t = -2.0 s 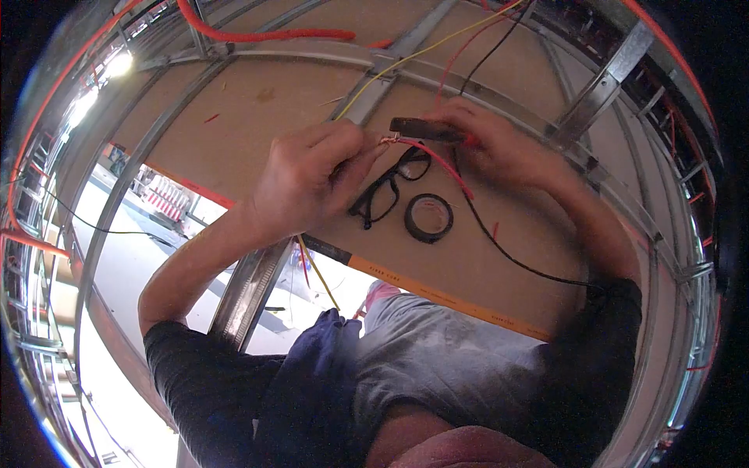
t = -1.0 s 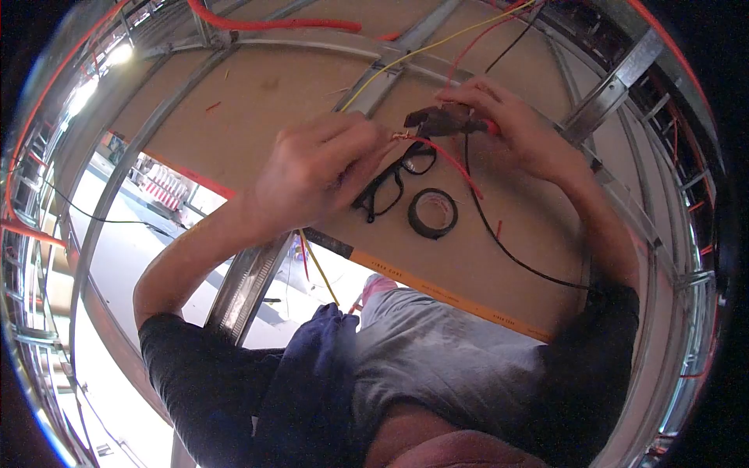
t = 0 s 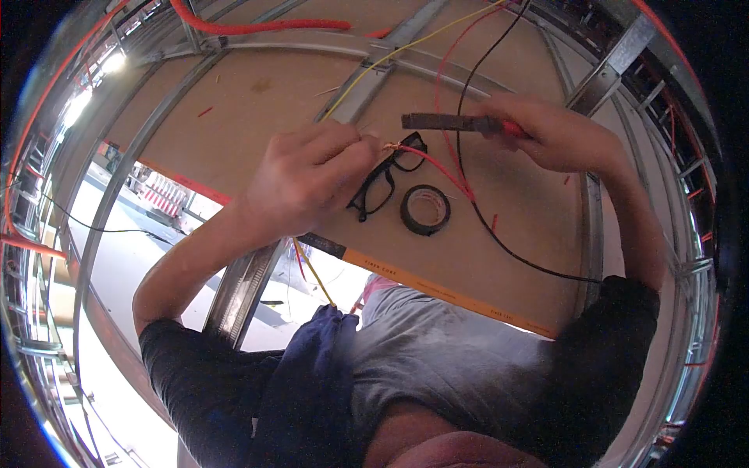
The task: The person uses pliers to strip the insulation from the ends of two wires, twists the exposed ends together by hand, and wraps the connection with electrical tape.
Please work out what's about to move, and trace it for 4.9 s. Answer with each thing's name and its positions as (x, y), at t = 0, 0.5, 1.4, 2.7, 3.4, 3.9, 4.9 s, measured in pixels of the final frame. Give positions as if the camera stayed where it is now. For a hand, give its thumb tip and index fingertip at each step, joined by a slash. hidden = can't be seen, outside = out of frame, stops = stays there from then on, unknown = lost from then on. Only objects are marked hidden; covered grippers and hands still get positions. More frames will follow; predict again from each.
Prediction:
red-handled pliers: (482, 125) (480, 139) (475, 163) (487, 133) outside outside outside
spliced red wire: (396, 146) (393, 148) (392, 155) (372, 22) outside outside outside
left hand: (368, 153)/(376, 145) (361, 168)/(372, 154) (359, 172)/(372, 156) (365, 40)/(355, 49) outside outside outside
right hand: (504, 136)/(476, 115) (504, 151)/(480, 131) (484, 191)/(493, 200) (497, 163)/(489, 127) (316, 4)/outside outside outside

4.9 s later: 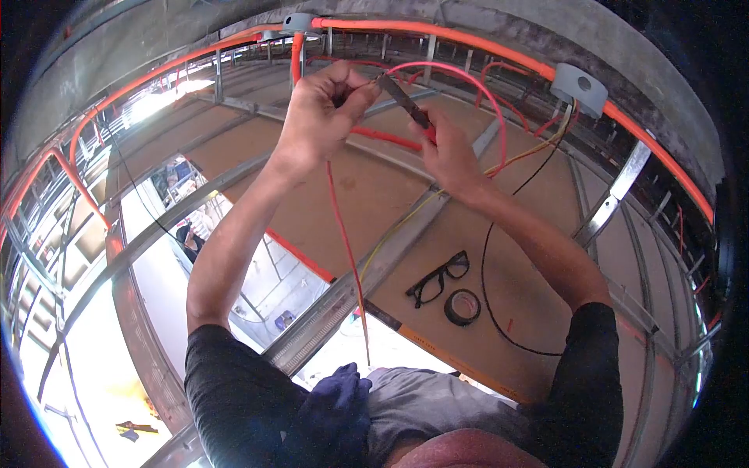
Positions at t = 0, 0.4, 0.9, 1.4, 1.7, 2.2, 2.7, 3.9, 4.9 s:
red-handled pliers: (421, 119) (421, 140) (425, 167) (441, 180) (457, 182) (497, 215) (491, 175) (520, 167) (543, 270)
spliced red wire: (382, 75) (377, 86) (381, 101) (413, 126) (415, 139) (427, 145) (438, 154) (517, 253) (495, 220)
left hand: (373, 91)/(370, 97) (373, 99)/(368, 101) (378, 130)/(383, 118) (393, 154)/(396, 140) (396, 168)/(410, 147) (418, 160)/(421, 149) (433, 168)/(423, 166) (514, 235)/(530, 235) (495, 214)/(487, 209)
right hand: (415, 128)/(418, 115) (403, 143)/(412, 139) (410, 171)/(426, 193) (427, 182)/(439, 200) (444, 186)/(453, 205) (484, 228)/(493, 242) (480, 189)/(488, 181) (496, 202)/(496, 193) (554, 284)/(553, 264)

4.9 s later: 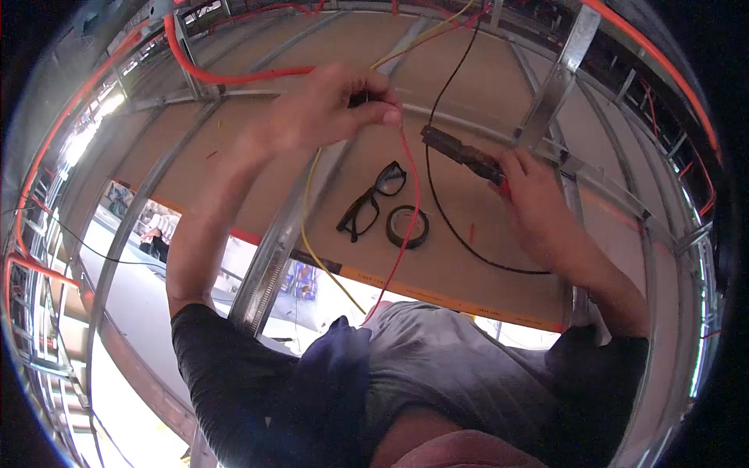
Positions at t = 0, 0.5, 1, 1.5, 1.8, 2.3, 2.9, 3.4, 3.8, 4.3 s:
red-handled pliers: (486, 168) (473, 167) (461, 161) (466, 154) (472, 149) (452, 153) (425, 144) (486, 141) (461, 163) (450, 109)
spliced red wire: (400, 126) (397, 136) (395, 135) (398, 136) (397, 137) (382, 146) (354, 140) (365, 130) (361, 82) (378, 17)
left hand: (395, 119)/(388, 116) (393, 116)/(378, 110) (387, 120)/(375, 118) (386, 116)/(378, 116) (384, 123)/(381, 122) (373, 136)/(372, 132) (346, 127)/(349, 129) (353, 120)/(358, 120) (352, 72)/(355, 75) (365, 8)/(367, 12)
right hand: (503, 184)/(496, 160) (493, 181)/(483, 147) (479, 176)/(471, 144) (479, 168)/(479, 149) (477, 161)/(477, 145) (455, 171)/(457, 160) (421, 171)/(414, 154) (481, 158)/(481, 163) (464, 187)/(449, 169) (442, 134)/(440, 125)

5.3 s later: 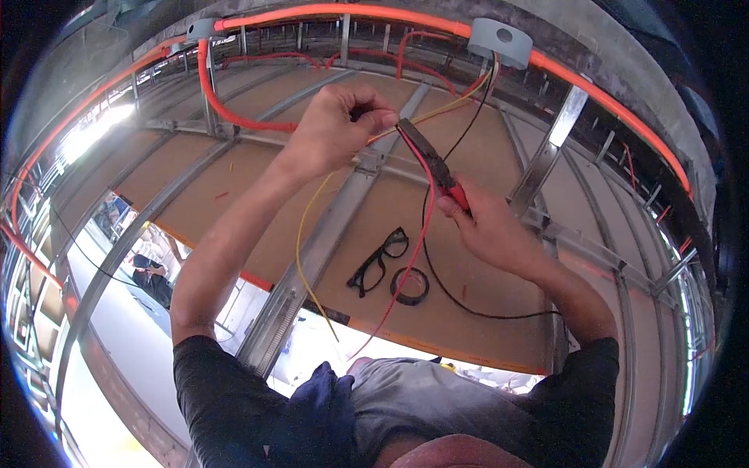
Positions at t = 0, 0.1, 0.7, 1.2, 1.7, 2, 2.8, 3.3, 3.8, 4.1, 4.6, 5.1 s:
red-handled pliers: (447, 185) (448, 186) (444, 209) (439, 216) (443, 207) (433, 208) (422, 214) (426, 206) (464, 192) (482, 185) (473, 189) (455, 200)
spliced red wire: (398, 126) (398, 128) (403, 132) (406, 137) (400, 135) (398, 134) (397, 134) (390, 126) (399, 133) (406, 147) (407, 153) (401, 150)
left hand: (391, 118)/(388, 121) (390, 121)/(388, 123) (396, 126)/(396, 125) (398, 128)/(401, 128) (392, 126)/(396, 123) (390, 128)/(394, 124) (386, 128)/(392, 125) (377, 122)/(383, 120) (390, 119)/(390, 119) (391, 134)/(387, 134) (400, 134)/(387, 135) (394, 140)/(394, 140)
right hand: (442, 198)/(447, 184) (442, 202)/(445, 190) (429, 216)/(415, 223) (438, 218)/(414, 237) (439, 226)/(417, 213) (429, 228)/(406, 211) (410, 230)/(396, 232) (415, 220)/(402, 224) (462, 207)/(458, 194) (483, 199)/(483, 180) (474, 200)/(478, 189) (446, 212)/(454, 215)

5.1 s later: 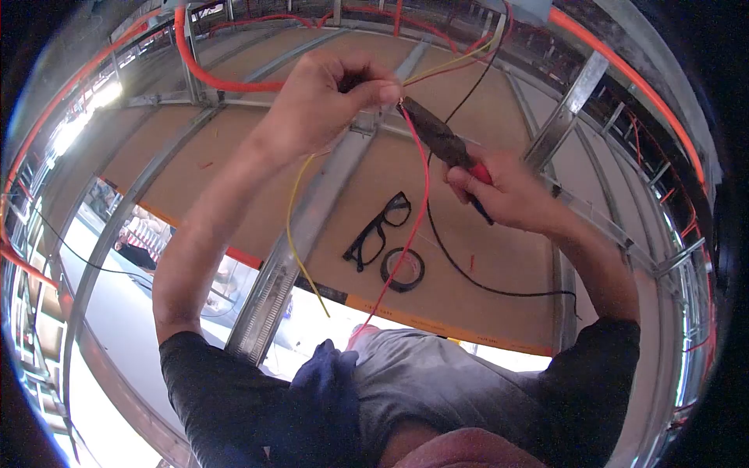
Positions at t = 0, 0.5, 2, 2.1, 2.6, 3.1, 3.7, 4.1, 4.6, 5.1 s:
red-handled pliers: (463, 164) (441, 161) (636, 179) (647, 177) (656, 168) (650, 157) (640, 137) (609, 137) (595, 152) (590, 158)
spliced red wire: (401, 105) (378, 93) (660, 132) (668, 136) (676, 148) (675, 146) (659, 124) (635, 104) (626, 109) (624, 116)
left hand: (393, 93)/(393, 93) (369, 81)/(376, 78) (661, 122)/(648, 114) (671, 129)/(661, 119) (677, 138)/(666, 135) (675, 131)/(664, 133) (653, 107)/(646, 122) (625, 94)/(620, 104) (620, 100)/(612, 103) (617, 107)/(610, 110)
right hand: (453, 177)/(462, 181) (419, 173)/(426, 182) (634, 187)/(641, 175) (647, 182)/(657, 169) (654, 169)/(672, 157) (648, 159)/(666, 148) (638, 135)/(649, 128) (598, 126)/(613, 128) (586, 138)/(590, 151) (582, 144)/(576, 156)

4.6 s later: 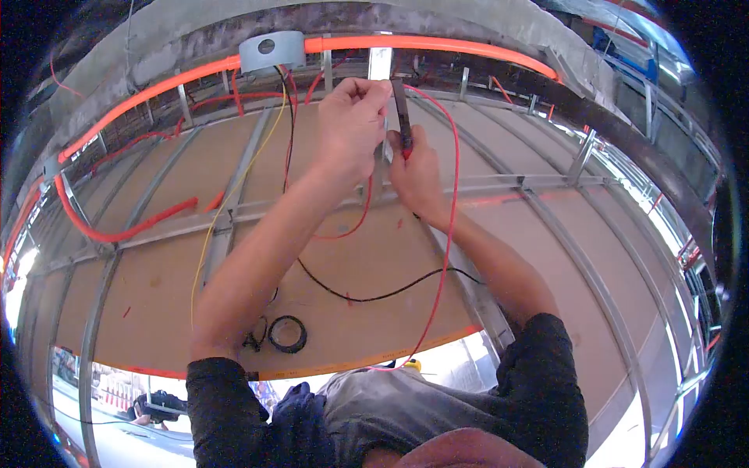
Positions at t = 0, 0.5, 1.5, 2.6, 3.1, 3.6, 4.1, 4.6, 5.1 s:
red-handled pliers: (406, 140) (402, 150) (404, 172) (448, 217) (470, 202) (439, 225) (435, 224) (435, 232) (425, 243)
spliced red wire: (400, 85) (402, 94) (393, 121) (409, 151) (400, 157) (392, 159) (390, 166) (387, 174) (372, 190)
left hand: (388, 83)/(384, 91) (389, 91)/(385, 99) (379, 118)/(377, 122) (403, 148)/(401, 152) (395, 155)/(398, 159) (385, 160)/(388, 161) (383, 166)/(386, 165) (381, 173)/(385, 172) (362, 187)/(369, 186)
right hand: (388, 136)/(402, 142) (385, 145)/(391, 156) (384, 171)/(395, 182) (439, 236)/(449, 239) (465, 218)/(456, 220) (435, 237)/(417, 235) (435, 236)/(413, 238) (430, 235)/(423, 254) (419, 255)/(426, 273)

